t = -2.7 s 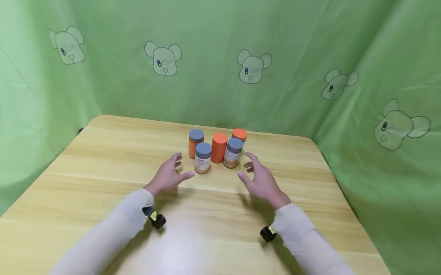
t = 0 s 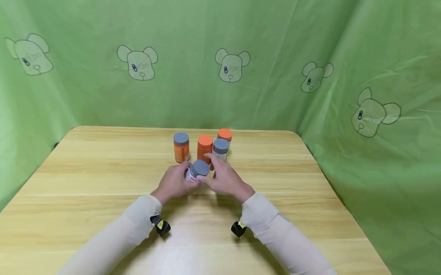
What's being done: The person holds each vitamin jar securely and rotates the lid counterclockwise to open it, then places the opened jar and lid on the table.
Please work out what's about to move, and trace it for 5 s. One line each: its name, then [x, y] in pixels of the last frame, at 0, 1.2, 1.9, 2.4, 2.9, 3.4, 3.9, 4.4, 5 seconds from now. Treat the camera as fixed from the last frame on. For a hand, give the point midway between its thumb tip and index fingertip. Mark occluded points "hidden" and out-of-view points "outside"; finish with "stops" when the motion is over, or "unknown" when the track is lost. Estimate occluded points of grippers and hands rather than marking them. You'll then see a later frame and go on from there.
white-labeled vitamin jar: [192, 176] [197, 191] stops
gray jar lid with orange inner rim: [201, 168] [206, 184] stops
left hand: [208, 175] [210, 191] stops
right hand: [212, 166] [214, 181] [214, 182] [215, 183] [215, 184] [213, 185] [214, 184] stops

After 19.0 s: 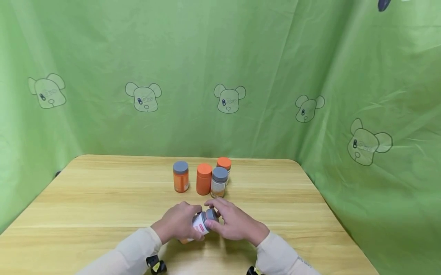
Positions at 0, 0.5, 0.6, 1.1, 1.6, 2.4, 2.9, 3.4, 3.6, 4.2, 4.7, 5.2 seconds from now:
white-labeled vitamin jar: [199, 225] [199, 224] [199, 224] [197, 222] [198, 220] [198, 215] [198, 212] [197, 212] [196, 211] [196, 213] [196, 213] [186, 205]
gray jar lid with orange inner rim: [212, 217] [211, 216] [211, 215] [210, 215] [212, 213] [211, 208] [210, 204] [210, 203] [210, 204] [211, 205] [213, 204] [229, 201]
left hand: [213, 226] [213, 226] [213, 227] [212, 225] [212, 223] [213, 218] [214, 215] [213, 212] [213, 212] [213, 214] [211, 214] [202, 205]
right hand: [215, 211] [215, 212] [215, 211] [215, 211] [215, 210] [216, 202] [216, 200] [215, 199] [214, 201] [214, 203] [218, 202] [234, 201]

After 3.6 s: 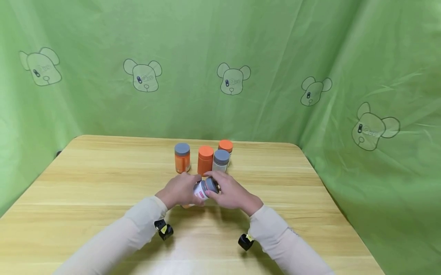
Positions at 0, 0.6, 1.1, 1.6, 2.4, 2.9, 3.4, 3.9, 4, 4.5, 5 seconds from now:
white-labeled vitamin jar: [200, 192] [201, 194] [200, 193] [191, 186] [148, 179] stops
gray jar lid with orange inner rim: [212, 185] [213, 187] [215, 185] [231, 183] [262, 187] [262, 189] stops
left hand: [214, 193] [215, 194] [213, 194] [204, 185] [160, 172] [159, 173] [159, 175] [159, 176] [159, 175] [157, 154] [200, 175]
right hand: [216, 182] [216, 184] [220, 184] [236, 182] [272, 192] [273, 196] [273, 196] [272, 195] [271, 194] [268, 178] [247, 174]

